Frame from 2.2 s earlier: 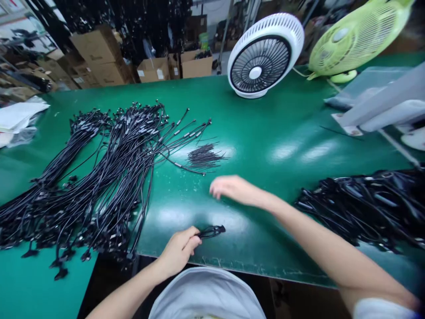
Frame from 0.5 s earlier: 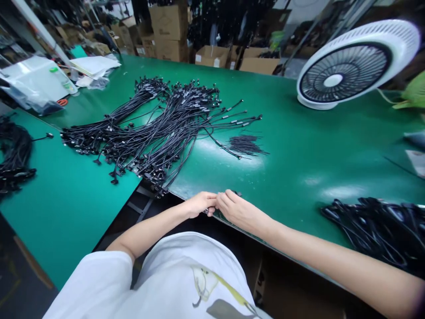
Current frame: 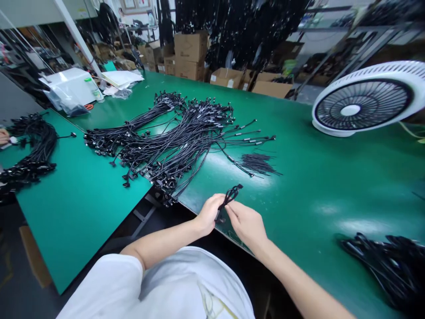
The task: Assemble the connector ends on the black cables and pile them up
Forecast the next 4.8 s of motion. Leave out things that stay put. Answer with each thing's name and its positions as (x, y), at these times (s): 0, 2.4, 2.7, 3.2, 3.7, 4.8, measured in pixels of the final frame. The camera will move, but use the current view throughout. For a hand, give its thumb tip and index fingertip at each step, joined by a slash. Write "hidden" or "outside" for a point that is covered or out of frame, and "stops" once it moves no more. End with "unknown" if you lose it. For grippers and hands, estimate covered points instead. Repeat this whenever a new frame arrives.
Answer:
left hand: (227, 198)/(232, 201) (192, 171)/(191, 162) (192, 167)/(194, 158) (187, 157)/(188, 156) (167, 144)/(169, 134) (179, 145)/(183, 153)

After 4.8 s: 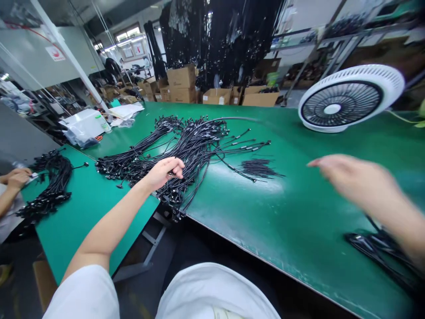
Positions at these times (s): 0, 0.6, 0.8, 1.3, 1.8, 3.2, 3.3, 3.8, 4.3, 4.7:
black cable with connectors: (222, 119) (242, 204) (218, 177) (239, 200) (242, 213) (248, 224) (246, 222) (242, 189) (235, 183) (243, 197)
thin black twist tie: hidden hidden hidden hidden hidden hidden hidden (270, 151) (255, 178) hidden
left hand: (180, 162)/(184, 169) (222, 206)/(225, 218) (192, 177)/(203, 183) (238, 205)/(243, 209) (235, 207)/(230, 223) (255, 219)/(248, 225) (257, 212)/(251, 228) (241, 189)/(239, 200) (235, 184)/(238, 190) (237, 200)/(240, 198)
right hand: (317, 163)/(307, 174) (282, 194)/(281, 197) (286, 206)/(281, 200) (249, 217)/(247, 227) (255, 195)/(249, 204) (253, 224)/(255, 230) (253, 224)/(255, 230) (273, 147)/(277, 152) (259, 178)/(257, 179) (242, 207)/(240, 212)

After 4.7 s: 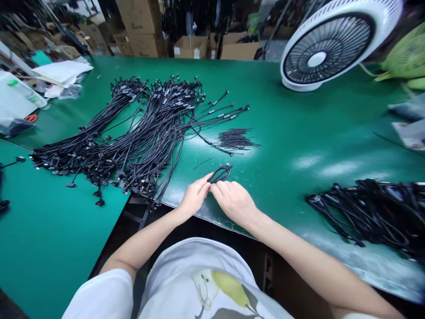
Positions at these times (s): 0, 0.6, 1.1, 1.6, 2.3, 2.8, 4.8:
black cable with connectors: (217, 177) (214, 207) (215, 209) (217, 179) (223, 200) (226, 199) (331, 203)
left hand: (211, 182)/(215, 177) (216, 206)/(210, 210) (213, 210)/(214, 215) (214, 192)/(223, 182) (223, 211)/(224, 222) (231, 218)/(229, 186) (210, 185)/(211, 183)
right hand: (216, 190)/(215, 193) (219, 208)/(223, 209) (223, 210)/(224, 214) (214, 193)/(217, 200) (225, 198)/(228, 209) (224, 207)/(229, 216) (331, 213)/(335, 201)

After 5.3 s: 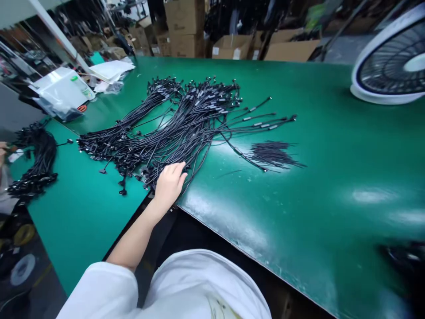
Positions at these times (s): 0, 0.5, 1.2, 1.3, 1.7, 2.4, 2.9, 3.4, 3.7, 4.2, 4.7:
black cable with connectors: hidden hidden (130, 156) (145, 170) (112, 128) (191, 182) (203, 197) (220, 218) (224, 233) (236, 259) (247, 235)
left hand: (186, 174)/(186, 163) (161, 144)/(166, 142) (89, 184)/(101, 195) (92, 194)/(101, 207) outside (156, 184)/(164, 192) (188, 191)/(197, 190) (211, 207)/(216, 220) (219, 223)/(214, 240) (233, 248)/(235, 257) (243, 234)/(236, 242)

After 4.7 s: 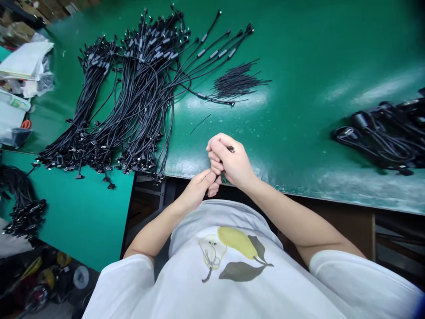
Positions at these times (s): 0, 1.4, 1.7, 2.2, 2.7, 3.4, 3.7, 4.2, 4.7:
black cable with connectors: (219, 170) (198, 133) (202, 133) (211, 158) (216, 174) (205, 167) (205, 187) (208, 186) (215, 178)
thin black twist tie: hidden (248, 61) (230, 102) hidden hidden (206, 167) (206, 172) (207, 181) (215, 176)
left hand: (216, 171)/(217, 181) (198, 133)/(203, 142) (203, 136)/(208, 141) (210, 163)/(211, 170) (215, 178)/(214, 182) (198, 173)/(215, 174) (201, 168)/(214, 165) (198, 161)/(211, 176) (215, 163)/(231, 174)
right hand: (216, 137)/(212, 149) (256, 54)/(256, 62) (237, 101)/(236, 110) (210, 170)/(204, 165) (222, 179)/(225, 183) (204, 165)/(219, 172) (210, 189)/(213, 193) (219, 184)/(220, 190) (218, 180)/(225, 192)

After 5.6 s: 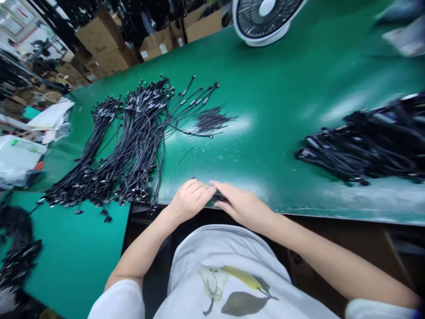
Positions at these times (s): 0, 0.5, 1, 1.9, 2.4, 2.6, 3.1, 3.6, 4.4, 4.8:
black cable with connectors: (218, 197) (341, 159) hidden hidden hidden hidden hidden hidden hidden hidden
black cable with connectors: hidden hidden hidden (107, 131) (109, 131) (154, 177) (160, 178) (160, 165) (185, 186) (193, 185)
left hand: (205, 195)/(214, 190) (194, 189)/(196, 180) (157, 186)/(156, 182) (102, 152)/(105, 154) (74, 177)/(83, 181) (120, 187)/(133, 188) (126, 188)/(135, 192) (137, 174)/(148, 171) (181, 190)/(189, 192) (180, 181)/(187, 196)
right hand: (216, 202)/(208, 189) (344, 153)/(362, 146) (232, 165)/(231, 160) (118, 115)/(119, 118) unknown

